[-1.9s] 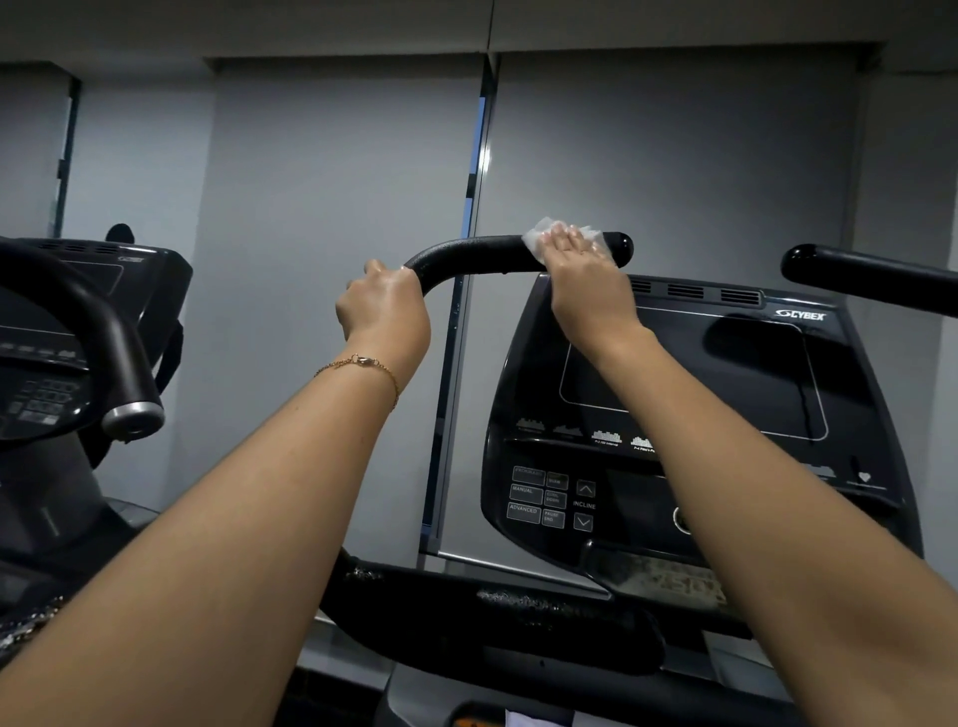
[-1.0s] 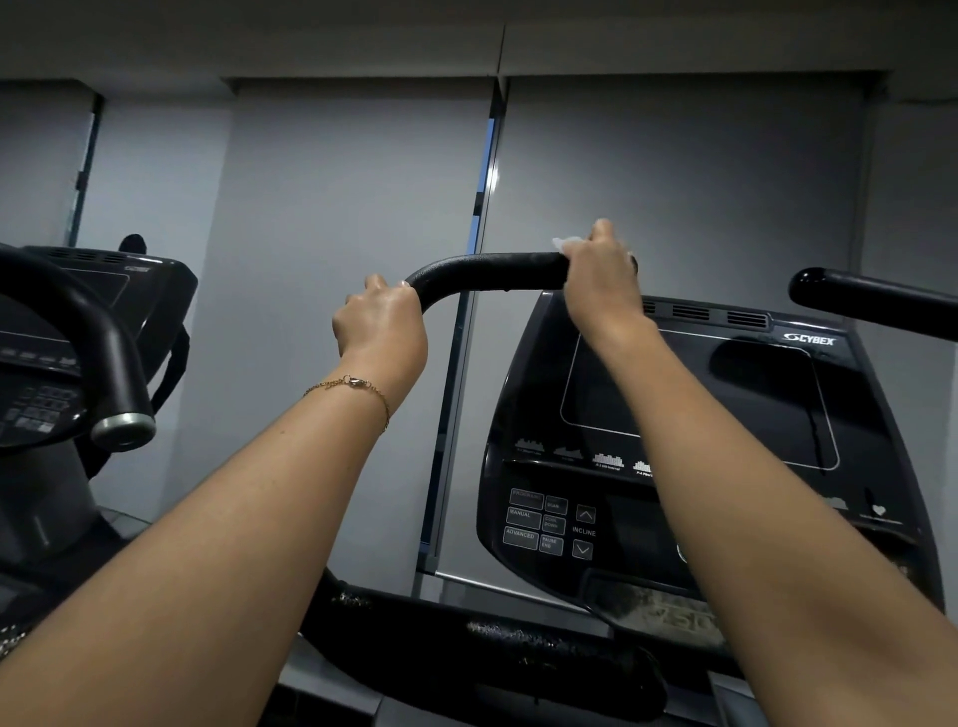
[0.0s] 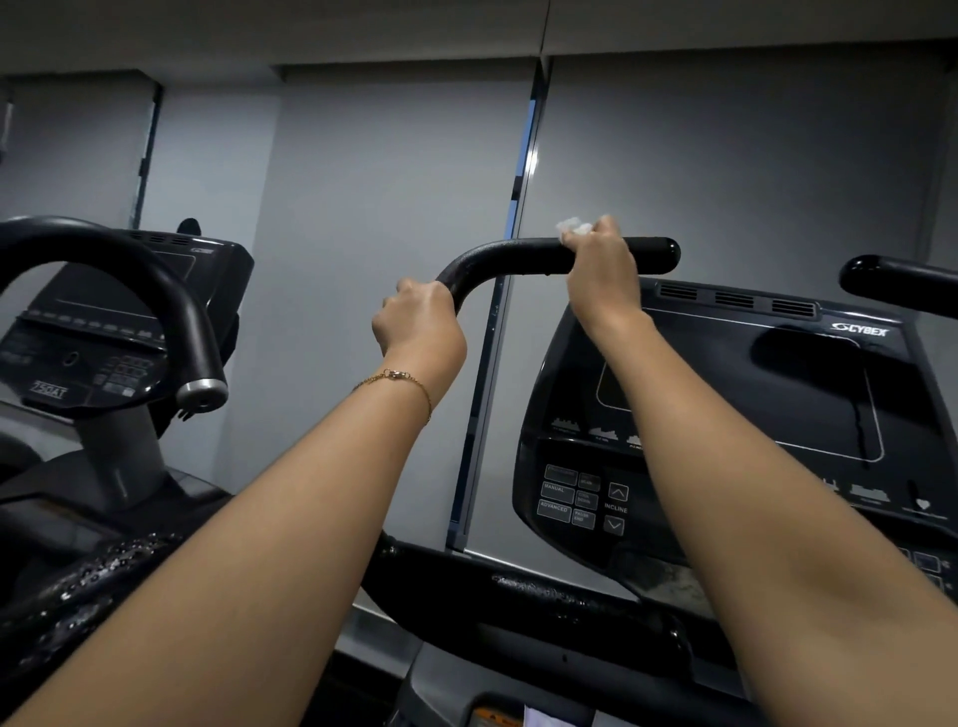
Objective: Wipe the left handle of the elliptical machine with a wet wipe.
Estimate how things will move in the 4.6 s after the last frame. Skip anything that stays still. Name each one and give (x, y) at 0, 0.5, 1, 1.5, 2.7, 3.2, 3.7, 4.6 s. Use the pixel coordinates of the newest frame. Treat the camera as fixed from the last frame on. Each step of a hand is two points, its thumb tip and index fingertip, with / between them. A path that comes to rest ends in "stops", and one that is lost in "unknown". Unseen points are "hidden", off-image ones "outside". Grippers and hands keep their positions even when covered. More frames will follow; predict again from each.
white wet wipe: (573, 229) (502, 230) (452, 266) (446, 259) (605, 277) (593, 269) (568, 286) (506, 298)
left hand: (419, 323)/(421, 301) (413, 323)/(415, 303) (419, 331)/(406, 309) (406, 356)/(396, 343) (397, 349)/(402, 337) stops
right hand: (595, 250)/(571, 224) (511, 261)/(490, 229) (448, 286)/(451, 301) (437, 289)/(455, 287) (621, 288)/(641, 275) (609, 288)/(628, 267) (583, 291)/(605, 277) (521, 293)/(521, 274)

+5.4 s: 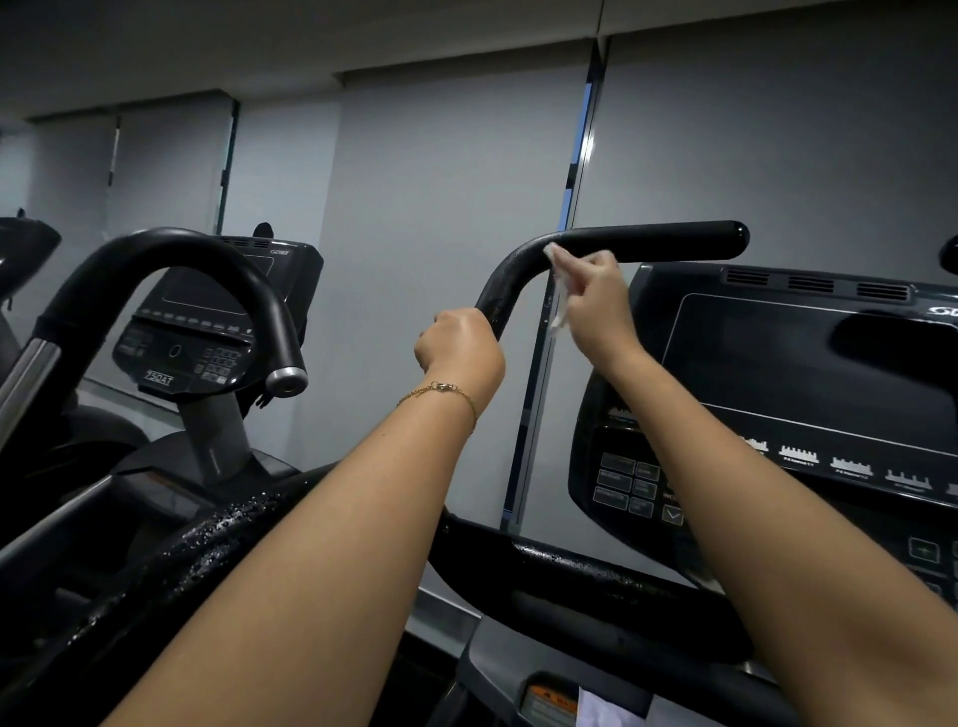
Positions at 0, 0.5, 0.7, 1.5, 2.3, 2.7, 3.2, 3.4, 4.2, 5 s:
white wet wipe: (557, 282) (498, 292) (504, 275) (489, 299) (473, 332) (477, 330) (469, 348) (473, 340) (456, 365) (448, 392)
left hand: (457, 347)/(453, 329) (459, 349)/(452, 328) (461, 354)/(453, 333) (455, 380)/(442, 365) (432, 422)/(426, 393) (429, 441)/(419, 414) (422, 432)/(415, 427) (422, 434)/(415, 429) (423, 436)/(417, 423) (423, 436)/(404, 405)
right hand: (564, 273)/(549, 250) (473, 320)/(496, 323) (478, 321)/(507, 313) (499, 335)/(461, 307) (493, 356)/(454, 341) (492, 361)/(451, 331) (474, 385)/(438, 358) (466, 366)/(446, 360) (457, 388)/(444, 386) (440, 417)/(452, 409)

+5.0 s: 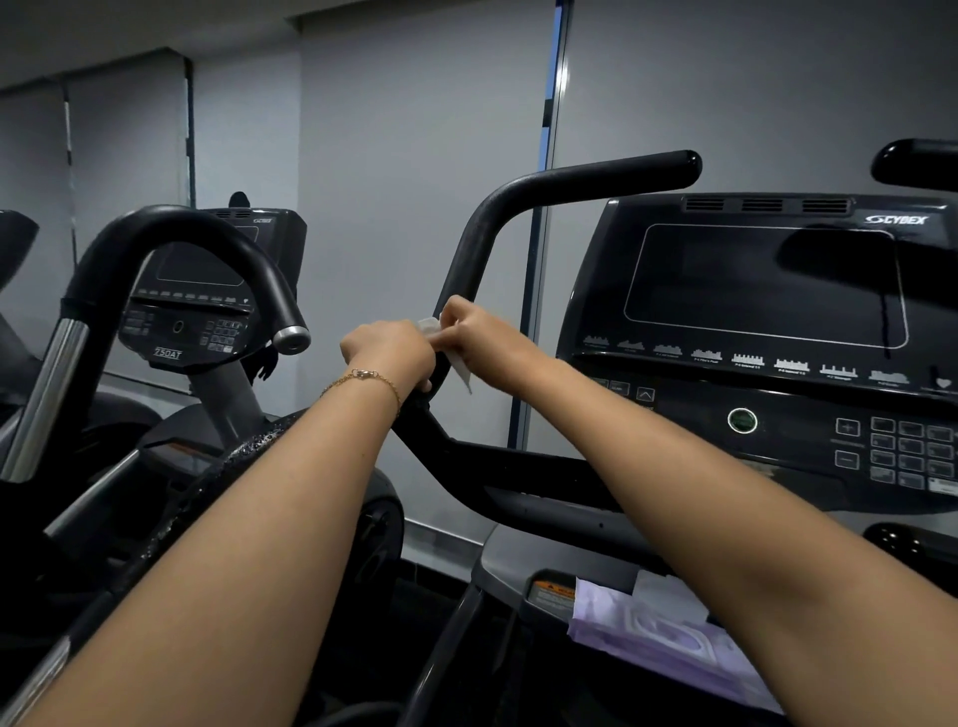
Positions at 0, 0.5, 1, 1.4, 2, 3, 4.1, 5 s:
white wet wipe: (437, 333) (456, 246) (464, 227) (470, 213) hidden (425, 331) (416, 353) (412, 372)
left hand: (418, 373)/(399, 348) (417, 370)/(409, 354) (415, 364)/(409, 363) (414, 372)/(406, 367) (421, 371)/(413, 360) (392, 410)/(353, 400) (398, 398)/(361, 376) (393, 394)/(362, 369)
right hand: (432, 355)/(442, 348) (480, 262)/(449, 248) (494, 219)/(476, 213) (481, 234)/(462, 227) (466, 274)/(454, 273) (430, 347)/(438, 346) (423, 352)/(413, 352) (418, 373)/(409, 368)

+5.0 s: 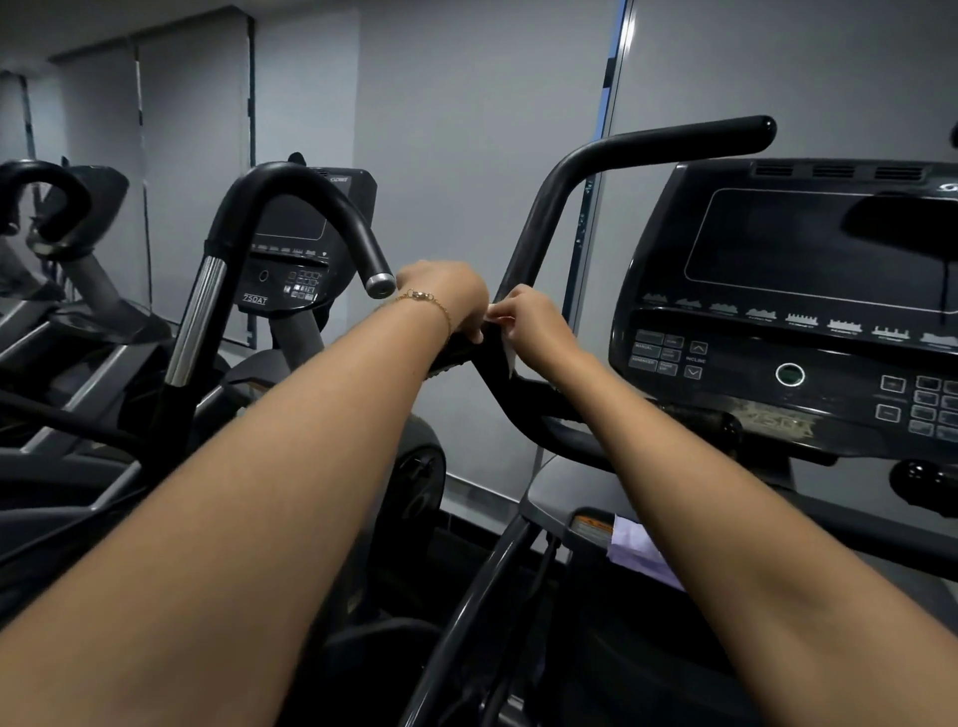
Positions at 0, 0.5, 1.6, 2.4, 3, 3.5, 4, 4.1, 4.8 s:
white wet wipe: (491, 316) (481, 335) (477, 337) (430, 351) (420, 348) (427, 348) (399, 371) (412, 371) (378, 371)
left hand: (484, 330)/(455, 308) (452, 342)/(429, 331) (422, 357)/(409, 345) (394, 371)/(371, 355) (398, 382)/(370, 369) (399, 388)/(368, 373) (368, 423)/(350, 395) (360, 430)/(337, 408) (360, 456)/(303, 445)
right hand: (497, 317)/(488, 314) (492, 321)/(468, 313) (465, 324)/(455, 320) (416, 330)/(405, 327) (420, 344)/(396, 336) (416, 335)/(394, 329) (399, 355)/(384, 352) (401, 339)/(392, 336) (375, 378)/(384, 371)

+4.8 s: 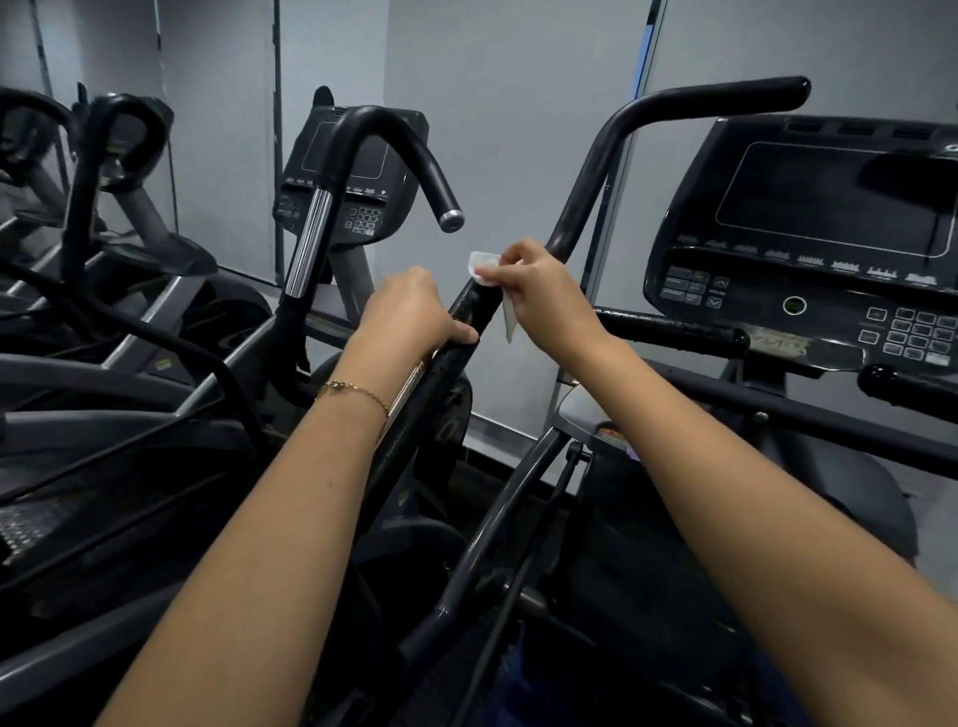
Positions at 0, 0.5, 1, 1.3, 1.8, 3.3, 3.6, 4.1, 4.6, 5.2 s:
white wet wipe: (489, 276) (457, 293) (466, 279) (484, 304) (478, 312) (541, 275) (535, 282) (526, 295) (506, 304) (503, 330)
right hand: (491, 280)/(491, 278) (464, 299)/(448, 297) (489, 269)/(455, 270) (487, 317)/(472, 298) (485, 328)/(475, 309) (537, 274)/(540, 273) (528, 288)/(530, 287) (512, 301)/(524, 293) (494, 306)/(505, 296) (494, 317)/(503, 305)

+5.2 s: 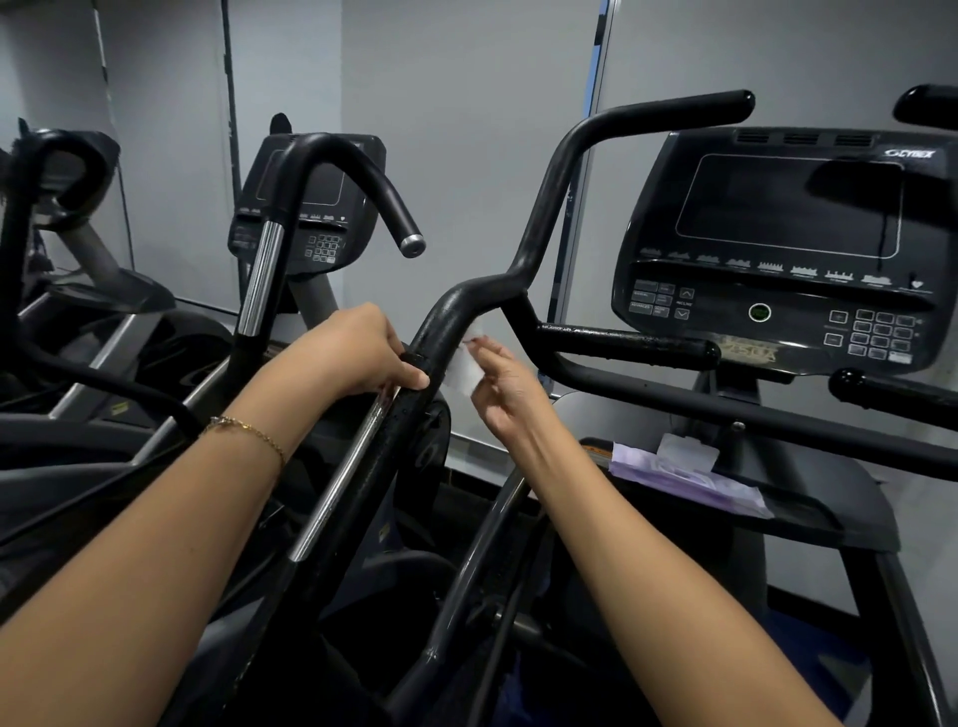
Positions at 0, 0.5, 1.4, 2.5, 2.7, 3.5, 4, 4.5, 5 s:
white wet wipe: (470, 360) (479, 303) (426, 304) (431, 323) (443, 318) (429, 336) (419, 343) (429, 343) (432, 339)
right hand: (459, 347)/(467, 335) (473, 292)/(473, 282) (448, 323)/(416, 319) (440, 324)/(445, 315) (455, 311)/(444, 301) (470, 341)/(434, 337) (444, 358)/(416, 353) (438, 348)/(420, 336) (441, 343)/(426, 322)

